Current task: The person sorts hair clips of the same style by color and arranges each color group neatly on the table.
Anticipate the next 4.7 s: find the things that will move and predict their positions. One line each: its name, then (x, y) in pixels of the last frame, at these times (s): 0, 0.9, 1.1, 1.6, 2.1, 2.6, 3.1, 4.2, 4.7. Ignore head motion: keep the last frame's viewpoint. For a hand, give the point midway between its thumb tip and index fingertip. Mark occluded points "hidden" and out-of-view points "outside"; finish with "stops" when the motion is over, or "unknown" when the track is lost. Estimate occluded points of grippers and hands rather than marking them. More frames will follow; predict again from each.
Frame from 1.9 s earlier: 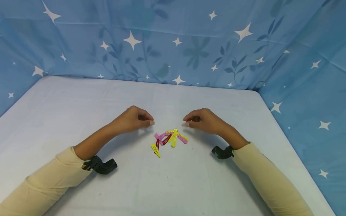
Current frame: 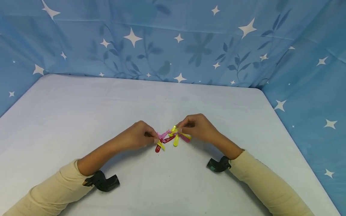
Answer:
yellow hair clip: (161, 145) (157, 126) (156, 123) (158, 114) (162, 108) stops
yellow hair clip: (175, 131) (184, 123) (184, 122) (184, 115) (178, 110) (174, 106) (171, 106) stops
left hand: (160, 143) (161, 122) (158, 118) (161, 109) (166, 103) (166, 102) (166, 100) (167, 102) (167, 105)
right hand: (183, 131) (185, 119) (185, 117) (186, 111) (180, 105) (177, 102) (174, 102) (172, 99) (174, 114)

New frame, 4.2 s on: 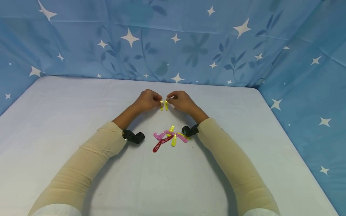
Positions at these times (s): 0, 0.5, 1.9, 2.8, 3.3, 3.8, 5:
yellow hair clip: (171, 130) (171, 130) (170, 127) (174, 119) (175, 120) (176, 112) (172, 105)
right hand: (170, 99) (172, 114) (174, 128) (175, 120) (176, 118) (178, 108) (174, 102)

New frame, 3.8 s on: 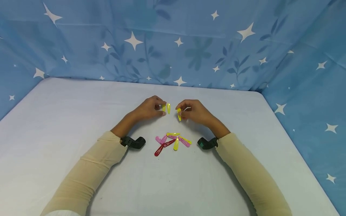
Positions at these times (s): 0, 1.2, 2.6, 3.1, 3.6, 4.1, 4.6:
yellow hair clip: (179, 115) (174, 107) stops
right hand: (181, 111) (177, 105) (177, 108) (175, 119) (172, 131) stops

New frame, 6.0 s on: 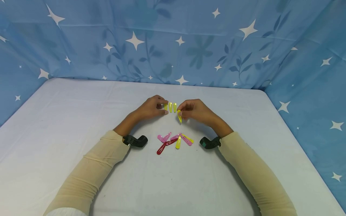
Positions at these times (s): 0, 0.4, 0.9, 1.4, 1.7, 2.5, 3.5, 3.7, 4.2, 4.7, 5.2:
yellow hair clip: (180, 116) (182, 111) (181, 108) stops
right hand: (181, 113) (184, 107) (182, 104) (182, 103) (183, 104) (184, 101) (184, 116) (185, 119) (185, 128) (185, 133) (186, 136)

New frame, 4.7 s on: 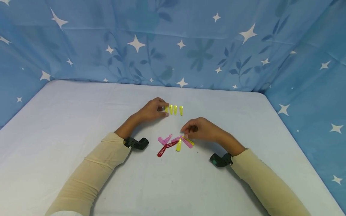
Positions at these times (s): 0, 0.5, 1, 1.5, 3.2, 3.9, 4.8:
yellow hair clip: (190, 142) (190, 141) (190, 141) (188, 140) (189, 135) (187, 124) (188, 112)
right hand: (186, 135) (186, 138) (187, 139) (188, 141) (188, 134) (187, 122) (190, 109)

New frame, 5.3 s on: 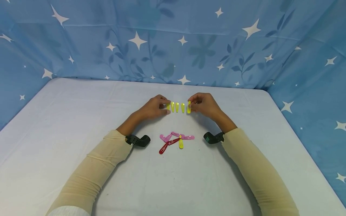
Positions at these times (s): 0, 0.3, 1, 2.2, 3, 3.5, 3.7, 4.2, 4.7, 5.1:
yellow hair clip: (181, 142) (181, 142) (181, 142) (181, 142) (181, 142) (181, 142) (181, 142) (181, 141) (182, 138) (183, 135)
right hand: (192, 104) (191, 104) (191, 105) (189, 115) (184, 134) (182, 138) (182, 140) (182, 141) (183, 136) (183, 132)

